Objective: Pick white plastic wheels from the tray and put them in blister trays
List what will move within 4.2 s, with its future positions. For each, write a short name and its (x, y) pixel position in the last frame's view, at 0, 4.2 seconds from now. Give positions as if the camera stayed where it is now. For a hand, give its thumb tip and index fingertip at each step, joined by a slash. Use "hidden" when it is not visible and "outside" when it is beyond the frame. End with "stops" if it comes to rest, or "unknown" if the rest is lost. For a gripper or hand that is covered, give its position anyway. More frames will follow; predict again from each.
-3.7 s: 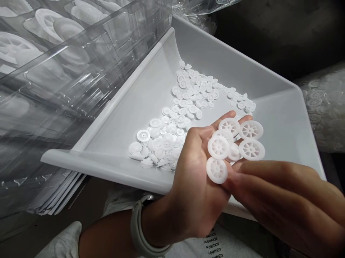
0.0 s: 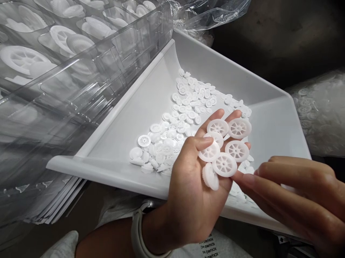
handful of white plastic wheels: (224, 149) (301, 148)

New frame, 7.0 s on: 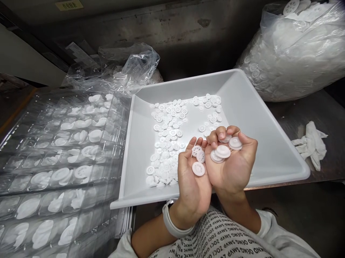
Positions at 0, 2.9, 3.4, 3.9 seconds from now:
handful of white plastic wheels: (224, 149) hidden (230, 149) (236, 147)
left hand: (193, 147)/(195, 139) (85, 94)/(78, 92) (78, 95)/(83, 87) unknown

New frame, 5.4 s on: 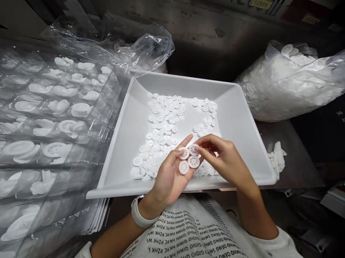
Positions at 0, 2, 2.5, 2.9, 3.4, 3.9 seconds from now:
handful of white plastic wheels: (189, 158) hidden (185, 156) (176, 157) (173, 155) (174, 153)
right hand: (199, 149)/(199, 147) (207, 139)/(191, 121) (209, 132)/(182, 114) (201, 131)/(175, 113) (201, 129)/(175, 113) (202, 128)/(177, 113)

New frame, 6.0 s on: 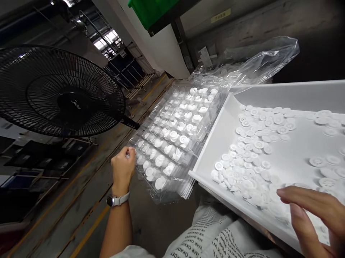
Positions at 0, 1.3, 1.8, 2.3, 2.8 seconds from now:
left hand: (131, 149)/(135, 151) (145, 150)/(149, 153) (134, 157)/(133, 157) (135, 157)/(133, 158) (135, 160)/(137, 156)

